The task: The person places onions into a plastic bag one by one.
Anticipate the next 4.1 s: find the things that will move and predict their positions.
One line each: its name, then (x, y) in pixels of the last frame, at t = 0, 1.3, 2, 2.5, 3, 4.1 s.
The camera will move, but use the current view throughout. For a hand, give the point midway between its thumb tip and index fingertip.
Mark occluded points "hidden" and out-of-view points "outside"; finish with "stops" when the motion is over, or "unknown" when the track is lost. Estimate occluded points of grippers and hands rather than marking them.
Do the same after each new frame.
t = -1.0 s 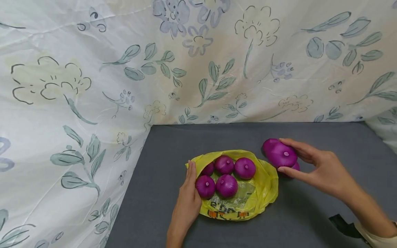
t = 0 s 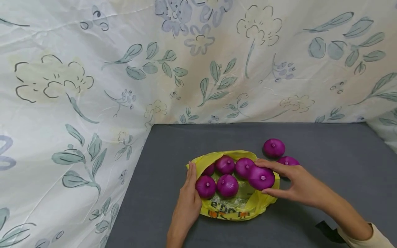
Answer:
purple onion: (261, 178) (250, 187) stops
right hand: (263, 180) (249, 190) (249, 190) (249, 189) (252, 183) (291, 147)

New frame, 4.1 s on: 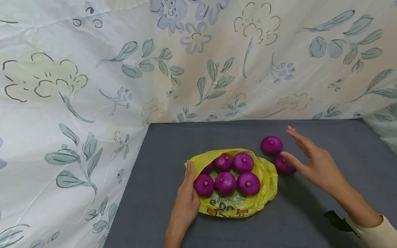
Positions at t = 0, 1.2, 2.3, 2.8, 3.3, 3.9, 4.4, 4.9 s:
purple onion: (285, 164) (285, 164) (285, 164) (285, 164) (285, 161) (286, 161) (287, 158) (286, 156)
right hand: (289, 145) (296, 153) (287, 159) (288, 159) (287, 162) (287, 162) (288, 159) (286, 156)

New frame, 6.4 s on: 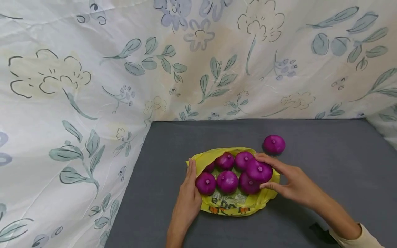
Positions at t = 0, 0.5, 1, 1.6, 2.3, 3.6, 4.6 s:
purple onion: (259, 171) (243, 179) (230, 189) (223, 197) (221, 202) (219, 205) (219, 205)
right hand: (261, 174) (245, 183) (232, 193) (225, 201) (221, 207) (243, 171) (284, 139)

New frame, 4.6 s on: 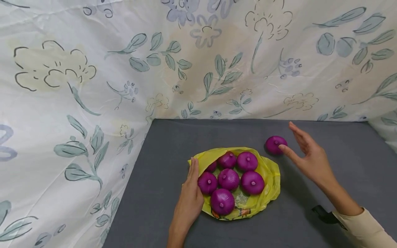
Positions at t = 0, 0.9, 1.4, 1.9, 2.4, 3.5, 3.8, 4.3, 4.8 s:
purple onion: (275, 145) (275, 145) (275, 145) (275, 145) (276, 148) (277, 148) (274, 151) (270, 156) (263, 168)
right hand: (289, 138) (293, 142) (286, 145) (281, 147) (281, 148) (282, 150) (279, 152) (277, 157) (269, 170)

